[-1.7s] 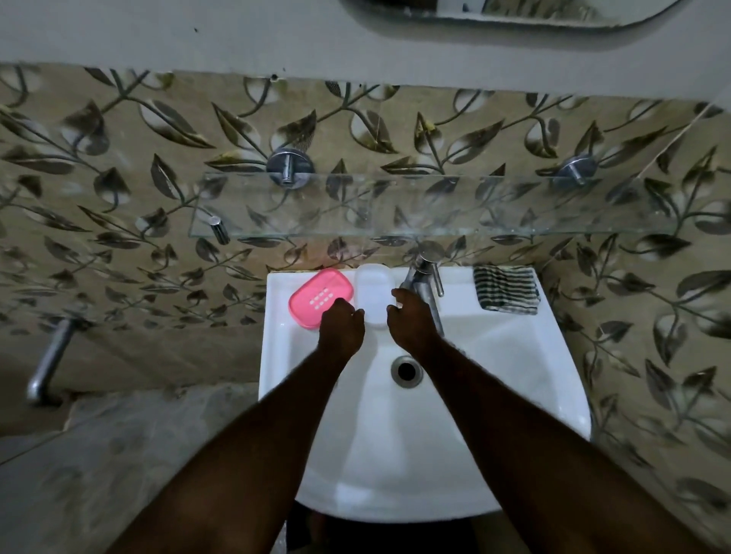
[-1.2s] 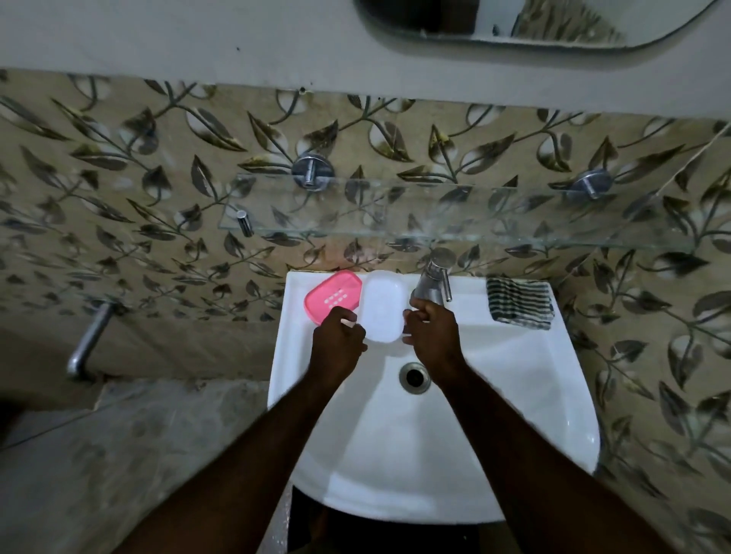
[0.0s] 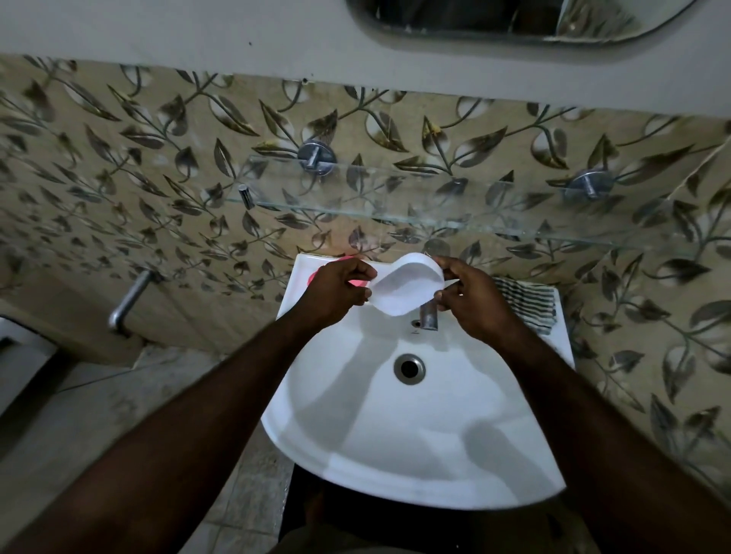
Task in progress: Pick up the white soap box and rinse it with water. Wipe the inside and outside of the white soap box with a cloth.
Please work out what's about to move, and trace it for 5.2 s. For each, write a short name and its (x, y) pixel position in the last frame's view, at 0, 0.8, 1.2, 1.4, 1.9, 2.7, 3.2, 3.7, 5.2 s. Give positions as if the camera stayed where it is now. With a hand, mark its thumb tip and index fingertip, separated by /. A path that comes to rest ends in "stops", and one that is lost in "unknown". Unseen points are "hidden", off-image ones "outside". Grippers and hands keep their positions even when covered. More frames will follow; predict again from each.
white soap box: (405, 284) (410, 282) (405, 279) (402, 275) (402, 275) (429, 281) (436, 269) (440, 268) (423, 304)
checkered cloth: (527, 305) (527, 305) (527, 305) (527, 305) (527, 305) (527, 305) (527, 305) (521, 293) (426, 300)
left hand: (364, 296)/(371, 280) (371, 292)/(378, 271) (365, 291)/(375, 268) (363, 286)/(376, 267) (355, 280)/(372, 256) (412, 245)/(439, 263) (416, 237)/(442, 251) (422, 235)/(446, 249) (417, 262)/(449, 279)
right hand: (441, 295)/(430, 258) (447, 304)/(435, 271) (445, 295)/(431, 269) (441, 291)/(428, 262) (435, 289)/(425, 257) (476, 262)/(472, 270) (492, 330)/(484, 321) (503, 321)/(506, 305) (425, 327)/(421, 283)

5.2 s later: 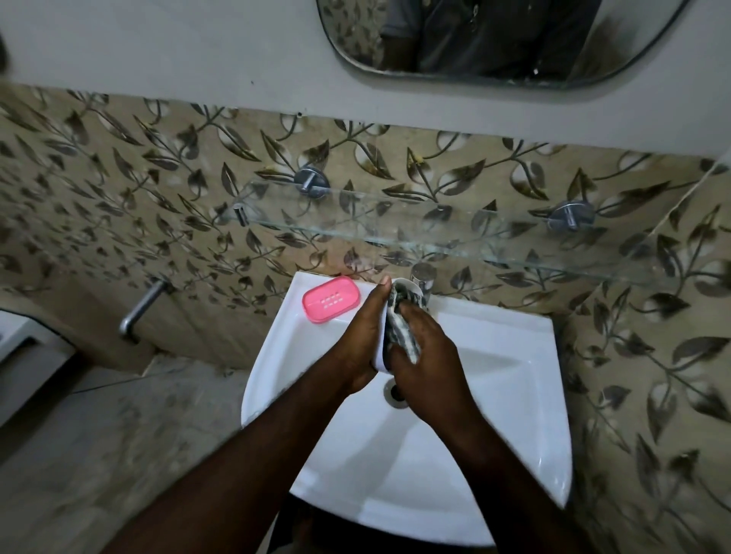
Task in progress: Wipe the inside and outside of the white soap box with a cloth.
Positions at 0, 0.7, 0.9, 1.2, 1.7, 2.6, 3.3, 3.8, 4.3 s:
white soap box: (394, 323) (373, 301) (368, 302) (373, 296) (390, 305) (389, 296) (389, 294) (391, 288) (390, 285)
checkered cloth: (403, 320) (365, 279) (349, 298) (357, 283) (369, 309) (449, 262) (364, 312) (367, 291) (355, 311)
left hand: (392, 282)/(423, 300) (367, 255)/(397, 274) (357, 254)/(390, 288) (370, 254)/(395, 273) (373, 262)/(413, 296) (369, 261)/(414, 276) (371, 254)/(413, 273) (371, 243)/(413, 262) (365, 237)/(402, 257)
right hand: (395, 346)/(395, 302) (378, 303)/(364, 280) (376, 332)/(363, 316) (371, 307)/(372, 275) (398, 347)/(375, 329) (455, 261)/(467, 234) (376, 287)/(367, 293) (383, 265)/(367, 263) (369, 309)/(373, 321)

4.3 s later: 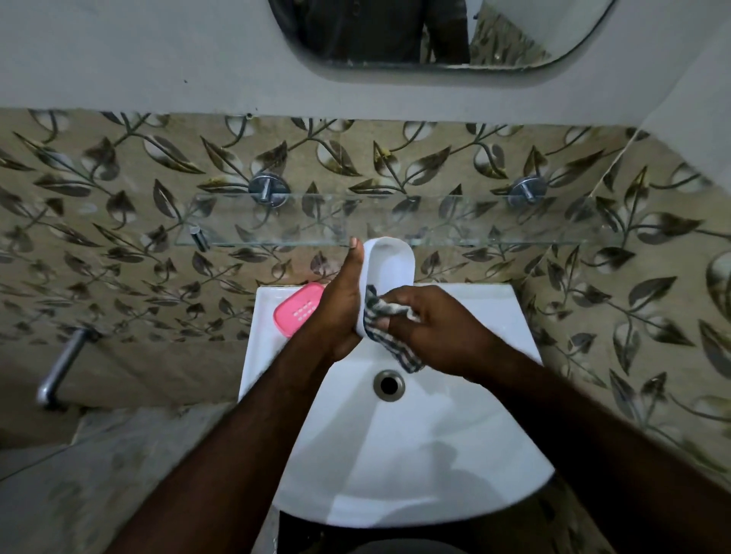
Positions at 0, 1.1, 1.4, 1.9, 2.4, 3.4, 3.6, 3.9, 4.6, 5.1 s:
white soap box: (386, 286) (386, 278) (387, 294) (395, 298) (362, 303) (375, 298) (385, 303) stops
checkered cloth: (389, 326) (376, 331) (377, 337) (388, 336) (381, 324) (373, 347) (391, 350) (385, 357) (375, 339) (388, 352)
left hand: (354, 241)/(390, 255) (358, 250)/(388, 259) (370, 259)/(391, 268) (380, 268)/(405, 283) (334, 272)/(380, 280) (357, 255)/(398, 284) (372, 264)/(411, 283) (366, 257)/(403, 271) (363, 264)/(407, 289) (358, 270)/(393, 282)
right hand: (379, 316)/(386, 327) (370, 323)/(363, 328) (381, 340)/(369, 343) (370, 347)/(382, 345) (367, 314)/(360, 295) (373, 323)/(365, 336) (389, 323)/(380, 333) (389, 337)/(376, 349) (377, 313)/(374, 329) (368, 339)/(377, 337)

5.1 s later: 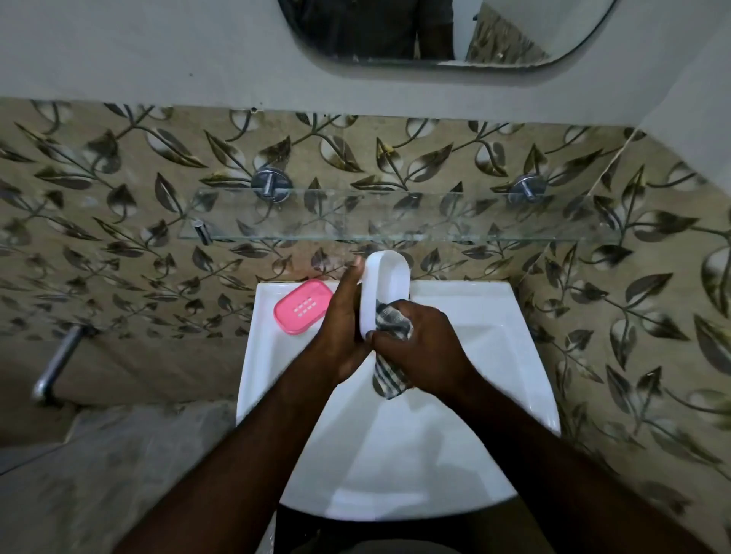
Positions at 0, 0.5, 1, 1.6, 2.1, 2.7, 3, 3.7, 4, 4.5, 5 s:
white soap box: (385, 296) (381, 298) (402, 288) (395, 282) (382, 306) (376, 314) (370, 303) (388, 293) (382, 276) (380, 291) (385, 276)
checkered cloth: (391, 346) (407, 328) (392, 349) (389, 345) (412, 310) (377, 304) (370, 298) (388, 305) (383, 317) (384, 308) (392, 332)
left hand: (361, 265)/(395, 277) (366, 277)/(401, 289) (385, 267)/(410, 291) (373, 273)/(409, 302) (366, 292)/(402, 293) (364, 282)/(398, 286) (354, 274)/(389, 275) (364, 257)/(408, 270) (353, 246)/(395, 259) (355, 256)/(400, 266) (361, 251)/(403, 263)
right hand: (371, 333)/(379, 331) (395, 318)/(391, 305) (381, 323)/(367, 321) (379, 319)/(363, 312) (407, 308)/(401, 272) (377, 313)/(362, 295) (377, 313)/(357, 276) (396, 313)/(374, 287) (391, 315)/(362, 283) (388, 317)/(370, 302) (378, 310)/(361, 303)

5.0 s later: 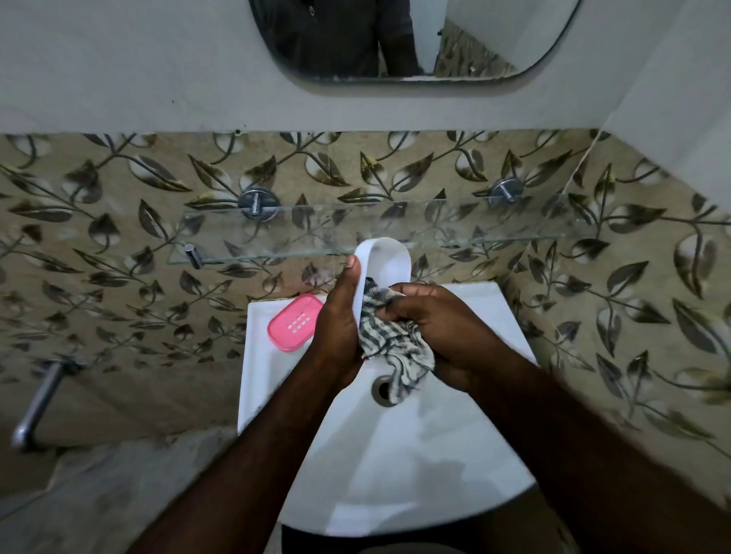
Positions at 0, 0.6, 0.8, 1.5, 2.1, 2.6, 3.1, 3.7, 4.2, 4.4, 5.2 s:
white soap box: (382, 286) (372, 297) (380, 305) (364, 305) (350, 334) (345, 326) (356, 307) (361, 308) (357, 299) (345, 298) (335, 296)
checkered cloth: (394, 340) (410, 334) (417, 330) (418, 287) (377, 296) (362, 292) (385, 285) (418, 310) (401, 276) (368, 289) (369, 288)
left hand: (356, 263)/(397, 272) (378, 270)/(368, 252) (392, 268)/(391, 279) (378, 324)/(367, 305) (389, 320)/(392, 299) (368, 324)/(382, 305) (371, 322)/(387, 299) (351, 335)/(374, 285) (368, 316)/(370, 306) (373, 316)/(372, 302) (359, 308)/(363, 292)
right hand: (378, 320)/(361, 314) (400, 305)/(386, 297) (388, 304)/(387, 288) (414, 288)/(423, 270) (397, 313)/(371, 283) (377, 313)/(356, 281) (394, 300)/(371, 271) (384, 314)/(386, 268) (389, 295)/(384, 247) (385, 303)/(361, 261) (370, 304)/(345, 253)

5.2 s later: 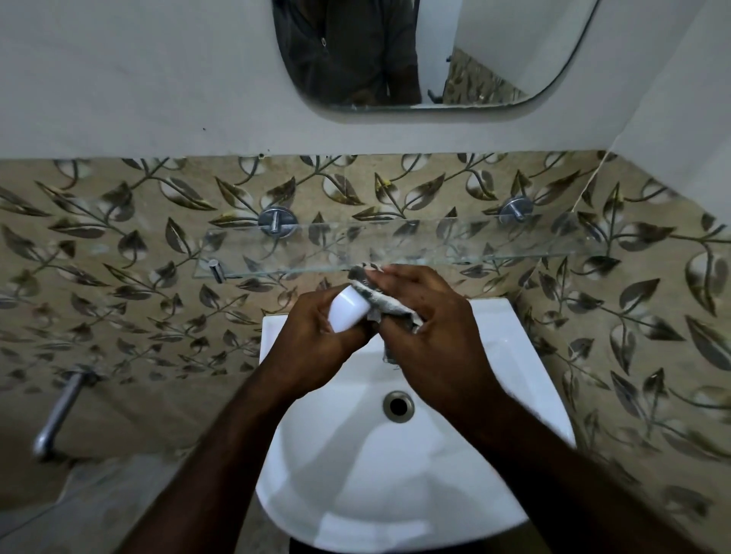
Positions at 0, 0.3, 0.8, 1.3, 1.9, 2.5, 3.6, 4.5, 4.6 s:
white soap box: (352, 310) (358, 291) (356, 301) (350, 306) (353, 302) (340, 292) (357, 298) (370, 270) (369, 274)
checkered cloth: (385, 302) (419, 302) (434, 307) (373, 301) (390, 295) (395, 328) (396, 290) (422, 324) (422, 322)
left hand: (375, 321)/(379, 306) (376, 319)/(373, 281) (364, 346)/(356, 282) (370, 318)/(366, 317) (370, 316)/(365, 305) (364, 302)/(357, 266) (384, 315)/(384, 297) (389, 320)/(369, 259) (389, 323)/(369, 260)
right hand: (386, 317)/(363, 269) (402, 290)/(400, 256) (402, 306)/(415, 266) (385, 317)/(355, 272) (397, 314)/(371, 260) (373, 314)/(362, 269) (409, 306)/(383, 250) (415, 279)/(399, 253) (419, 281)/(407, 240)

